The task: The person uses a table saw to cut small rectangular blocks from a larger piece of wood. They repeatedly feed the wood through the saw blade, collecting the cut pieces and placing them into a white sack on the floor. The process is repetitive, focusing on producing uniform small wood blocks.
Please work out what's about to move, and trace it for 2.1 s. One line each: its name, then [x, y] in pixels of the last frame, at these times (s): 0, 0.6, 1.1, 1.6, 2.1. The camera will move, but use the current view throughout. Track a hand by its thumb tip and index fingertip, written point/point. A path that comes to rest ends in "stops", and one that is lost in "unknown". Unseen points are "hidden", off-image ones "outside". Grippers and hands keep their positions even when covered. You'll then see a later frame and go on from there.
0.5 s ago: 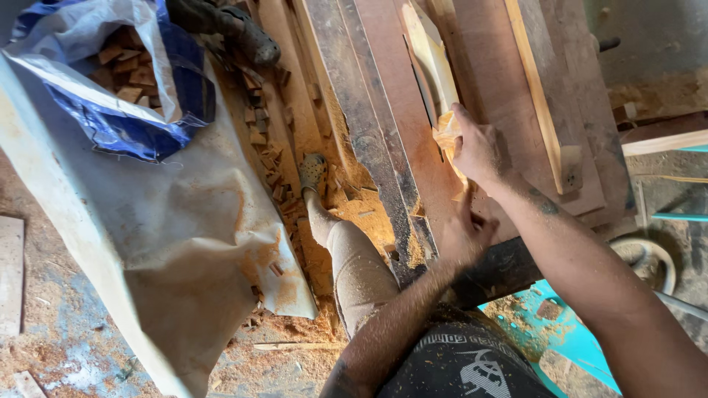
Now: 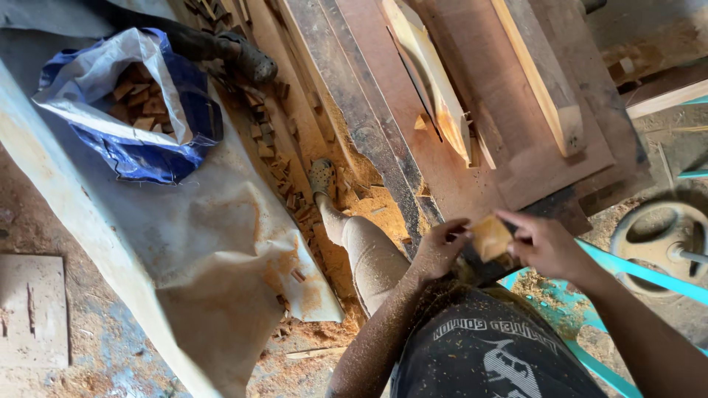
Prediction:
small square wood block: [490, 237] [422, 148] [311, 219] hidden hidden
left hand: [467, 235]/[463, 224] [403, 150]/[400, 153] [296, 219]/[300, 220] [263, 190]/[267, 192] [411, 224]/[404, 193]
right hand: [506, 242]/[493, 202] [499, 283]/[499, 257] [502, 286]/[501, 267] [487, 277]/[487, 281] [481, 281]/[486, 287]

